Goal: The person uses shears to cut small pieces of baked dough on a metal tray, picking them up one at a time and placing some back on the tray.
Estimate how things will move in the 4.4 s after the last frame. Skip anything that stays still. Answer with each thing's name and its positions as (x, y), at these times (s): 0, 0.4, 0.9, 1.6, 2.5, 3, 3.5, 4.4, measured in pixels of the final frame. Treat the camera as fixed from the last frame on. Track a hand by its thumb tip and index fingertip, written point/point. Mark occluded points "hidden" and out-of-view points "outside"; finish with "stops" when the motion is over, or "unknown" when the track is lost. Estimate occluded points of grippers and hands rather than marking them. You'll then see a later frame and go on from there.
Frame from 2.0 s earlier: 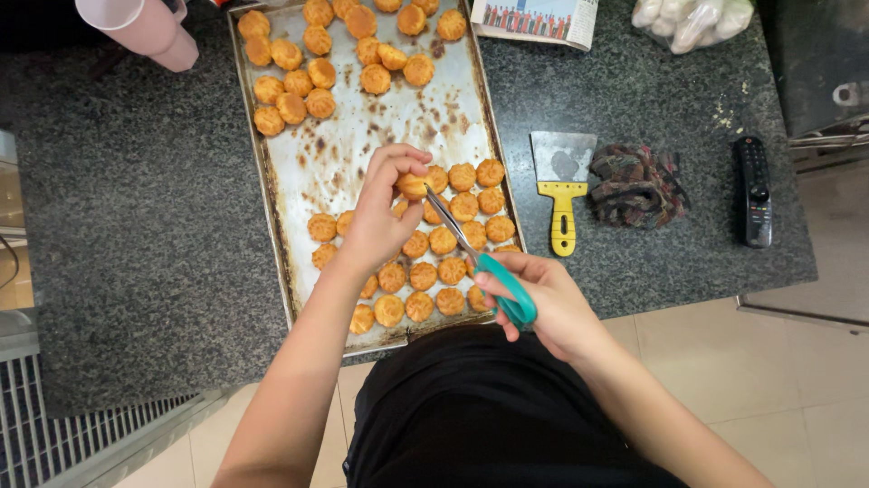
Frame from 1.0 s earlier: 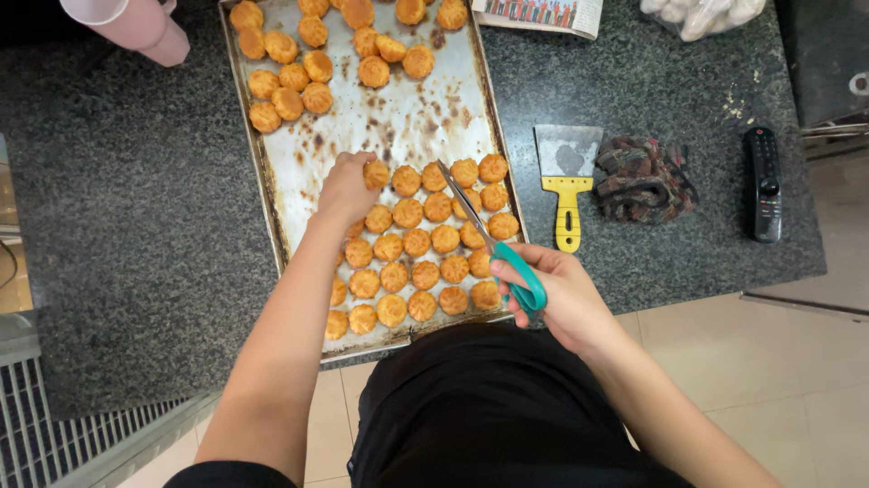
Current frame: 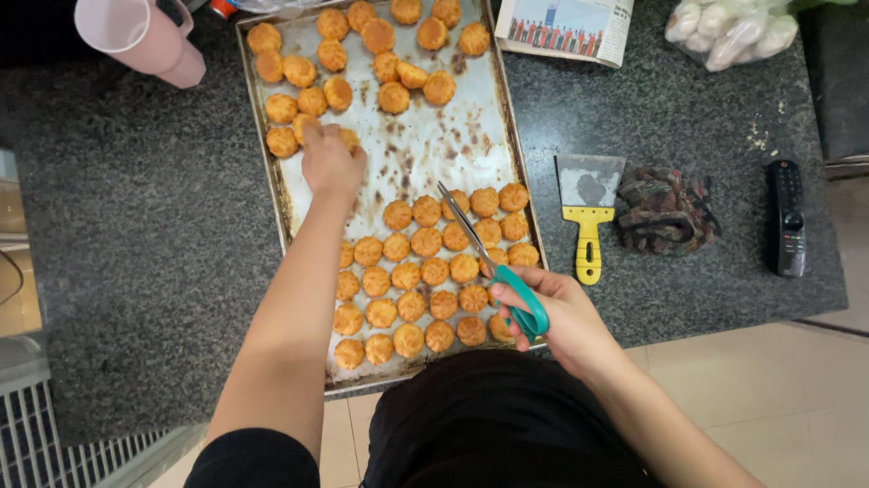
teal-handled shears: (494, 268) (485, 291) (484, 312) (487, 308) (496, 301) (495, 288) (490, 280) (475, 300)
small golden pastry puff: (346, 140) (381, 206) (394, 218) (415, 238) (396, 233) (347, 222) (361, 226) (361, 226)
small golden pastry puff: (306, 126) (306, 126) (306, 126) (306, 126) (306, 126) (306, 126) (306, 126) (355, 206)
left hand: (359, 151)/(335, 129) (363, 189)/(382, 185) (371, 190)/(396, 190) (389, 205)/(416, 201) (409, 234)/(397, 194) (354, 227)/(341, 199) (323, 172)/(304, 149) (334, 185)/(365, 190)
right hand: (500, 288)/(490, 283) (491, 310)/(484, 307) (491, 331)/(483, 325) (495, 329)/(486, 322) (508, 319)/(491, 307) (504, 308)/(494, 305) (497, 299)/(483, 289) (487, 318)/(475, 314)

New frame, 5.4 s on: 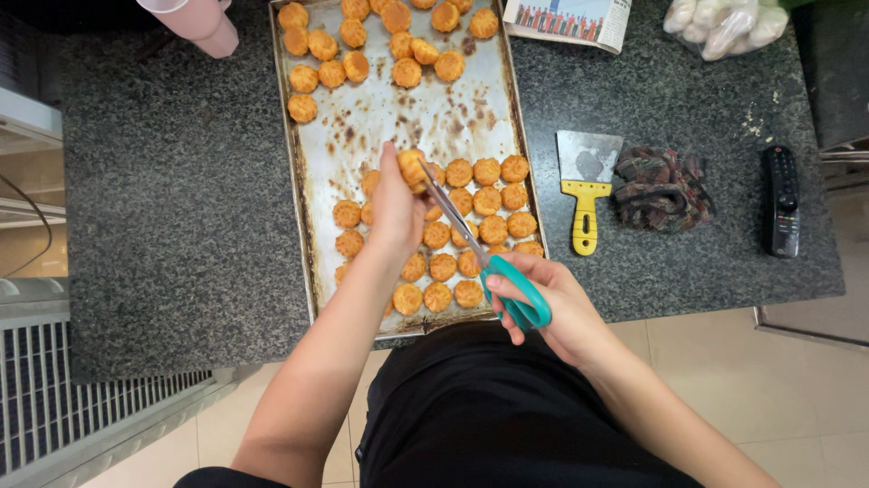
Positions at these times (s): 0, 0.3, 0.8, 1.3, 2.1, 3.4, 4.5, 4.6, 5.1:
teal-handled shears: (487, 263) (488, 255) (487, 254) (490, 254) (481, 246) (467, 245) (480, 249) stops
small golden pastry puff: (413, 169) (423, 169) (423, 167) (412, 168) (329, 182) hidden (347, 182) stops
small golden pastry puff: (301, 107) (301, 107) (301, 107) (301, 107) (301, 107) (370, 164) (419, 167) stops
left hand: (385, 145)/(420, 155) (397, 147)/(431, 160) (391, 144)/(426, 138) (424, 185)/(415, 143) (340, 194)/(322, 168) (356, 149)/(373, 151) (397, 134)/(430, 149) (396, 132)/(432, 145) (402, 149)/(419, 136)
right hand: (493, 280)/(485, 274) (492, 275)/(480, 263) (489, 277)/(479, 260) (498, 272)/(483, 260) (487, 261)/(473, 254) (474, 260)/(466, 261) (487, 270)/(478, 261) (484, 271)/(476, 260) (487, 269)/(480, 266)

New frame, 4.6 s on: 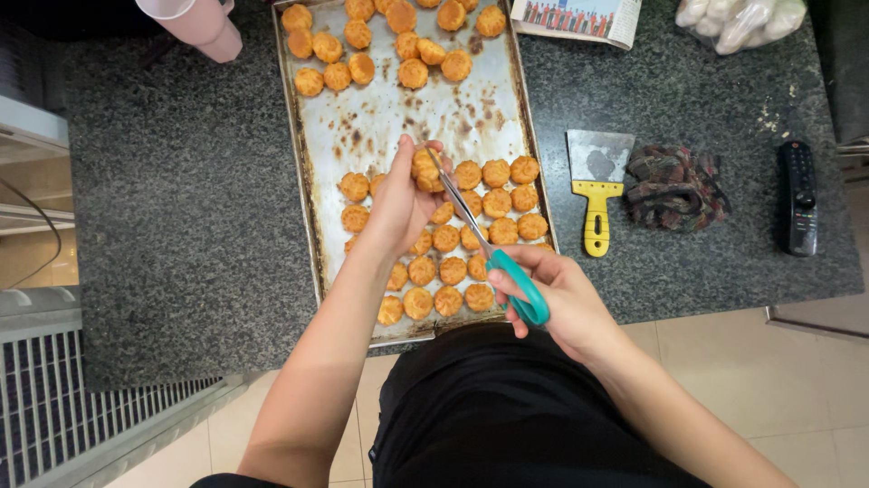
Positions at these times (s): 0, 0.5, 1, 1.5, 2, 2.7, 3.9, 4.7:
teal-handled shears: (492, 253) (493, 252) (491, 255) (511, 255) (587, 219) (577, 203) (523, 246) (527, 247)
small golden pastry puff: (428, 169) (429, 166) (427, 163) (424, 169) (498, 133) (515, 140) stops
small golden pastry puff: (456, 65) (456, 65) (456, 65) (456, 65) (456, 65) (459, 57) (443, 140) (473, 158)
left hand: (403, 136)/(440, 148) (410, 152)/(426, 139) (410, 158)/(426, 131) (438, 189)/(429, 148) (500, 156)/(488, 119) (448, 76)/(465, 41) (428, 134)/(434, 115) (457, 155)/(469, 137)
right hand: (496, 274)/(487, 262) (499, 272)/(491, 269) (495, 278)/(484, 257) (521, 271)/(502, 261) (595, 234)/(576, 226) (584, 215)/(564, 214) (528, 263)/(516, 251) (530, 269)/(520, 250)

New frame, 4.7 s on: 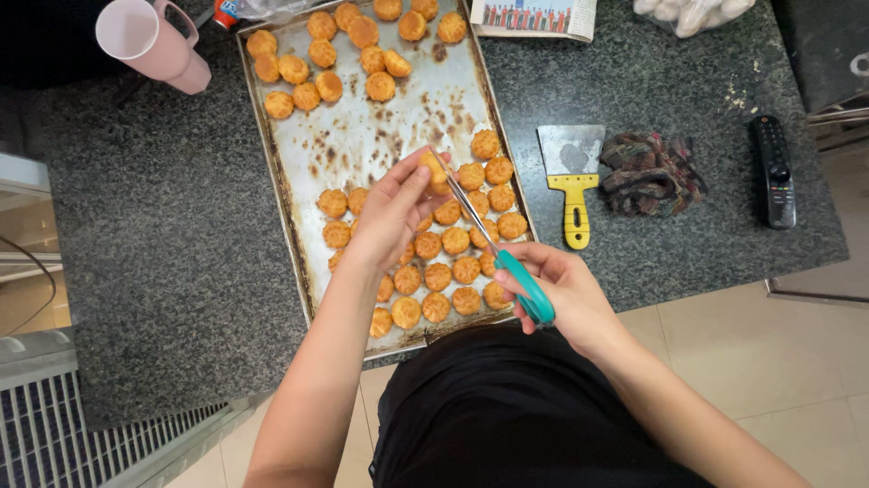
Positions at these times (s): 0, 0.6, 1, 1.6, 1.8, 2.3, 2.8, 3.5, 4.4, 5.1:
teal-handled shears: (498, 253) (490, 257) (493, 259) (547, 224) (551, 216) (538, 205) (533, 211) (480, 246) stops
small golden pastry puff: (434, 171) (427, 176) (420, 174) (437, 143) (446, 144) stops
small golden pastry puff: (396, 62) (396, 62) (396, 62) (396, 62) (396, 62) (396, 62) (400, 66) (406, 155) (402, 152) (413, 159)
left hand: (421, 169)/(433, 149) (417, 177)/(413, 146) (430, 197)/(420, 153) (445, 165)/(429, 124) (453, 164)/(439, 131) (401, 97)/(396, 67) (405, 74)/(399, 57) (380, 135)/(409, 143) (378, 137)/(411, 144) (390, 142)/(425, 153)
right hand: (502, 276)/(493, 257) (491, 283)/(484, 258) (499, 281)/(490, 261) (554, 239)/(538, 228) (557, 233)/(541, 224) (541, 219)/(527, 214) (537, 226)/(526, 224) (488, 264)/(479, 260) (486, 271)/(479, 263) (480, 269)/(474, 250)

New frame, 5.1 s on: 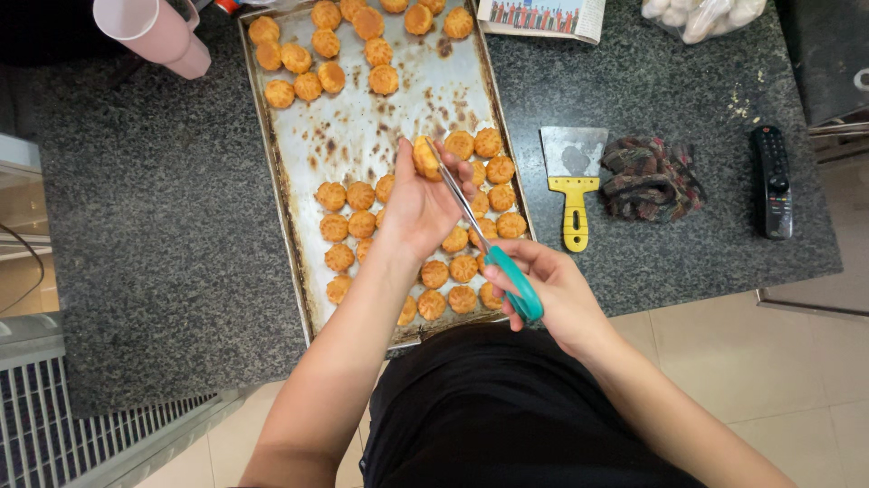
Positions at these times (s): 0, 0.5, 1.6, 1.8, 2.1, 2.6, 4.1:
teal-handled shears: (489, 251) (492, 251) (490, 244) (487, 243) (488, 244) (514, 242) (503, 227)
small golden pastry puff: (383, 80) (383, 80) (383, 80) (383, 80) (383, 80) (383, 80) (388, 129)
left hand: (402, 139)/(437, 151) (430, 173)/(413, 120) (430, 186)/(432, 146) (431, 187)/(431, 148) (435, 179)/(423, 140) (435, 167)/(417, 129) (392, 140)/(385, 115)
right hand: (490, 270)/(484, 251) (492, 275)/(486, 250) (496, 263)/(487, 258) (489, 263)/(481, 255) (490, 263)/(482, 258) (519, 258)/(511, 259) (507, 243)/(498, 245)

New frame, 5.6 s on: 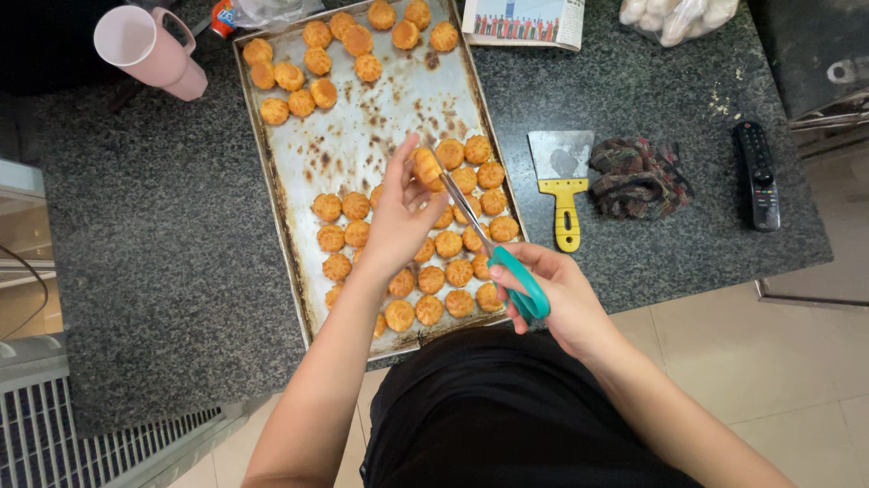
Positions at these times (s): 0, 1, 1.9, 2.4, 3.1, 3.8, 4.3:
teal-handled shears: (493, 251) (489, 257) (502, 220) (495, 203) (475, 225) (490, 247) (482, 244)
small golden pastry puff: (426, 167) (406, 166) (392, 151) (381, 158) stops
small golden pastry puff: (368, 68) (368, 68) (368, 68) (361, 69) (397, 139) (414, 156) (414, 156)
left hand: (444, 198)/(415, 140) (424, 188)/(412, 150) (405, 177)/(393, 153) (380, 87)/(351, 54) (391, 146)/(405, 137) (417, 174)/(423, 147) (418, 172)/(415, 140)
right hand: (497, 270)/(488, 262) (496, 277)/(487, 268) (507, 238)/(498, 235) (495, 216)/(491, 221) (478, 242)/(472, 242) (494, 266)/(488, 260) (487, 268)/(478, 246)

